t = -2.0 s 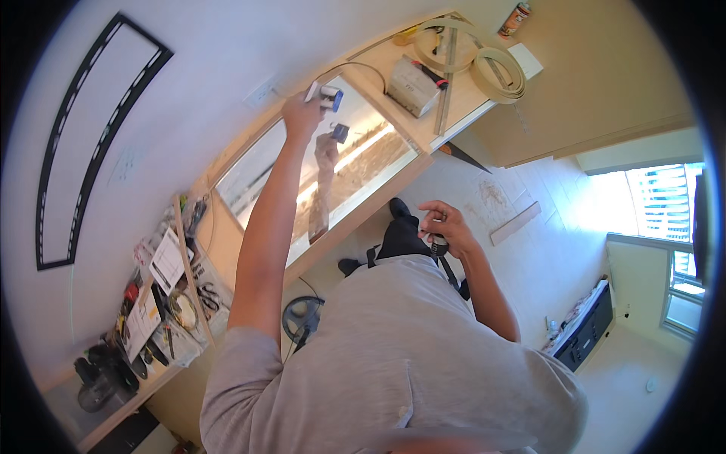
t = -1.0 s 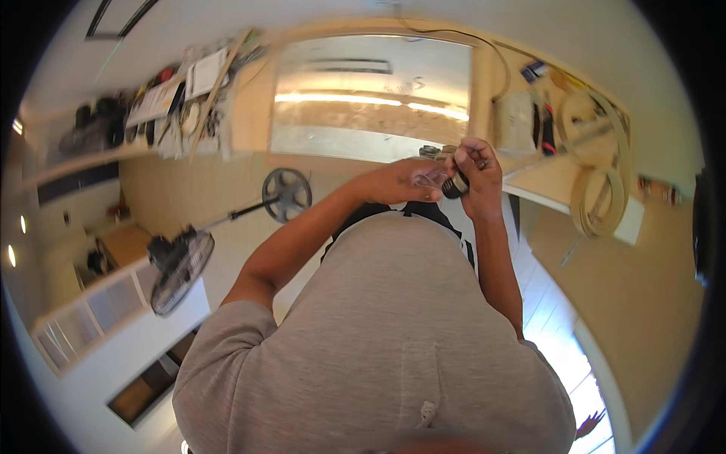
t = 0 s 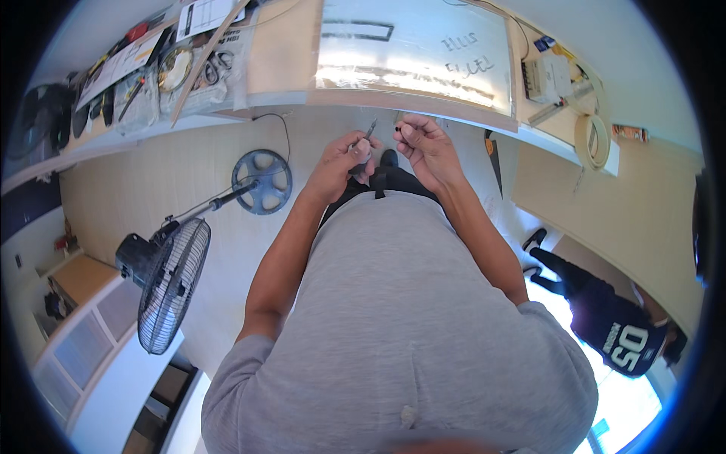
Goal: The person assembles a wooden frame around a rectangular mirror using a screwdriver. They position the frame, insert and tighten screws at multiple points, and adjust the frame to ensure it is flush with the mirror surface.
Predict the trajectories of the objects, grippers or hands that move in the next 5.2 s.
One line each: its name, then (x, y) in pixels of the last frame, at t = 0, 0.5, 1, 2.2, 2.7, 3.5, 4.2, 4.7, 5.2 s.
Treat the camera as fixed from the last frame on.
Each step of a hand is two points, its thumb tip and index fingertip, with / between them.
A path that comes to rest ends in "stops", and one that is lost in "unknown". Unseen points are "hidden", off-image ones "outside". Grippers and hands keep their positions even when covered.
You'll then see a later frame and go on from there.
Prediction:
stubby screwdriver: (362, 150) (383, 139) (376, 140) (310, 104) (320, 99) (307, 98) (313, 96) stops
small black screw: (398, 128) (407, 125) (397, 129) (318, 109) (319, 107) (322, 98) stops
wood-framed rectangular mirror: (414, 48) (414, 48) (414, 48) (414, 48) (414, 48) (414, 48) (413, 61) (408, 66) (404, 69)
left hand: (367, 143)/(378, 148) (386, 139)/(390, 140) (388, 146)/(376, 135) (308, 114)/(310, 100) (315, 111)/(314, 98) (308, 108)/(306, 94) (309, 106)/(304, 96) (316, 106)/(308, 94) (318, 101)/(311, 92)
right hand: (408, 129)/(406, 121) (417, 125)/(415, 112) (406, 127)/(403, 116) (325, 109)/(319, 111) (324, 108)/(318, 110) (446, 120)/(441, 120) (444, 112)/(440, 118) (338, 100)/(326, 101) (338, 96)/(326, 98)

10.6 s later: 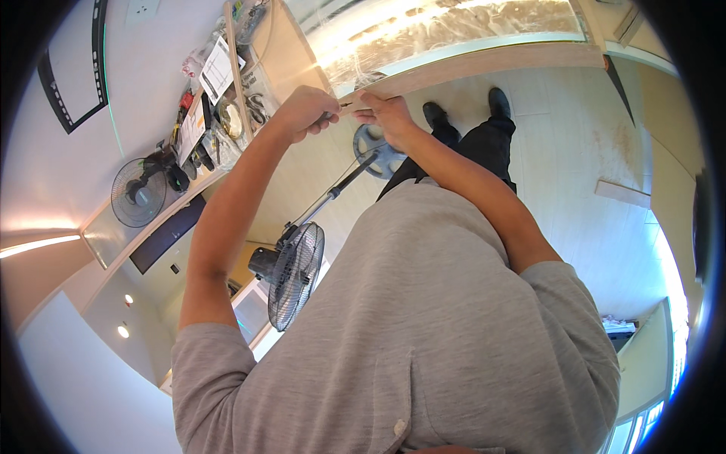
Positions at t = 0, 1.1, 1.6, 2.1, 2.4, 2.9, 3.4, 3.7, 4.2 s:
stubby screwdriver: (335, 109) (367, 100) (369, 96) (384, 89) (379, 89) (384, 87) (387, 83) stops
small black screw: (348, 103) (363, 101) (365, 99) (378, 92) (374, 94) (379, 91) stops
wood-framed rectangular mirror: (425, 18) (353, 23) (348, 26) (347, 23) (351, 26) (357, 18) (353, 24) (359, 22) (350, 26)
left hand: (336, 110)/(338, 110) (388, 93)/(379, 82) (389, 94)/(380, 83) (402, 86)/(397, 74) (396, 85)/(397, 79) (402, 78)/(406, 73) (409, 80)/(408, 67) (404, 81)/(404, 68) (405, 84)/(404, 71)
right hand: (362, 94)/(358, 95) (397, 84)/(391, 83) (399, 79)/(392, 83) (407, 82)/(400, 88) (401, 144)/(396, 115) (372, 113)/(368, 104) (372, 115)/(359, 104) (379, 113)/(367, 98) (379, 115)/(365, 100)

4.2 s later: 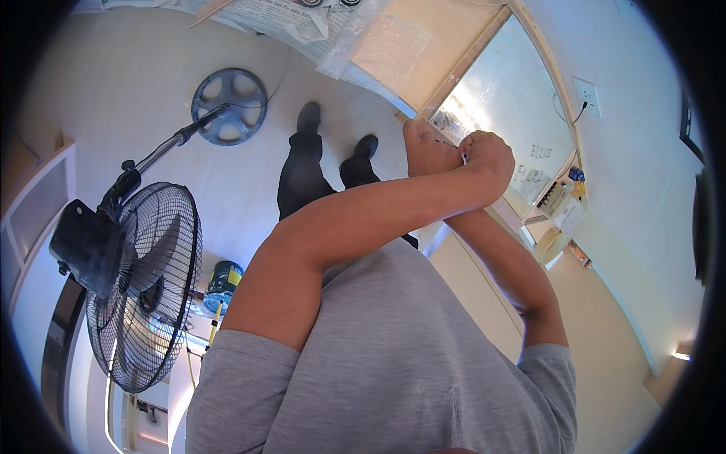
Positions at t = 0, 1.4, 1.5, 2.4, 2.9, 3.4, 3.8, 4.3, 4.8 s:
stubby screwdriver: (457, 150) (446, 121) (446, 119) (427, 112) (417, 122) (428, 134) (435, 137) (435, 140) (428, 133)
small black screw: (438, 141) hidden hidden hidden (418, 127) (433, 137) (438, 140) (440, 143) (431, 136)
wood-framed rectangular mirror: (505, 117) (523, 152) (525, 152) (533, 172) (506, 148) (494, 138) (493, 137) (477, 129) (475, 130)
left hand: (475, 178)/(479, 168) (453, 137)/(441, 110) (451, 135)/(440, 109) (436, 117)/(431, 97) (426, 120)/(411, 119) (436, 133)/(426, 131) (443, 137)/(430, 134) (445, 138)/(433, 137) (426, 139)/(423, 129)
right hand: (417, 155)/(414, 128) (503, 213)/(504, 209) (504, 213)/(504, 210) (504, 211)/(506, 209) (505, 215)/(504, 214) (507, 216)/(506, 216) (457, 195)/(453, 181) (425, 130)/(409, 115) (423, 130)/(412, 118)

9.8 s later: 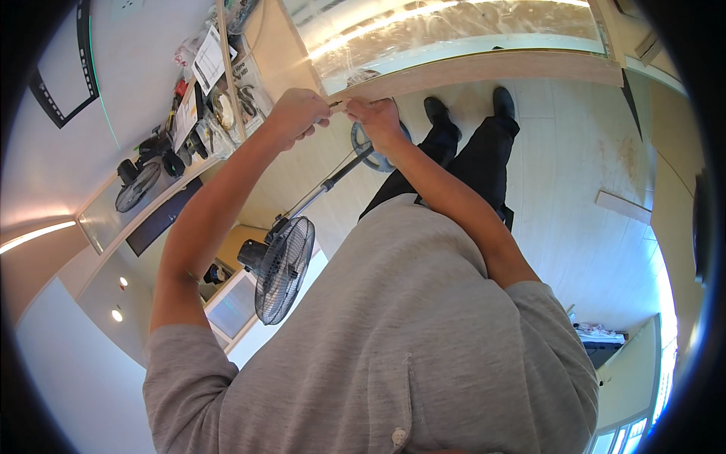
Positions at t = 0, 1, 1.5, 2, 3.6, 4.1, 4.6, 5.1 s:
stubby screwdriver: (329, 107) (330, 106) (338, 105) (336, 104) (332, 107) (327, 101) (335, 102) (322, 127)
wood-framed rectangular mirror: (440, 20) (440, 20) (440, 22) (439, 20) (431, 20) (433, 16) (434, 14) (432, 3)
right hand: (347, 104)/(347, 102) (348, 101)/(350, 105) (348, 102)/(351, 109) (347, 105)/(349, 106) (347, 108)/(348, 112) (346, 102)/(349, 106) (347, 101)/(349, 105) (357, 98)/(360, 92)

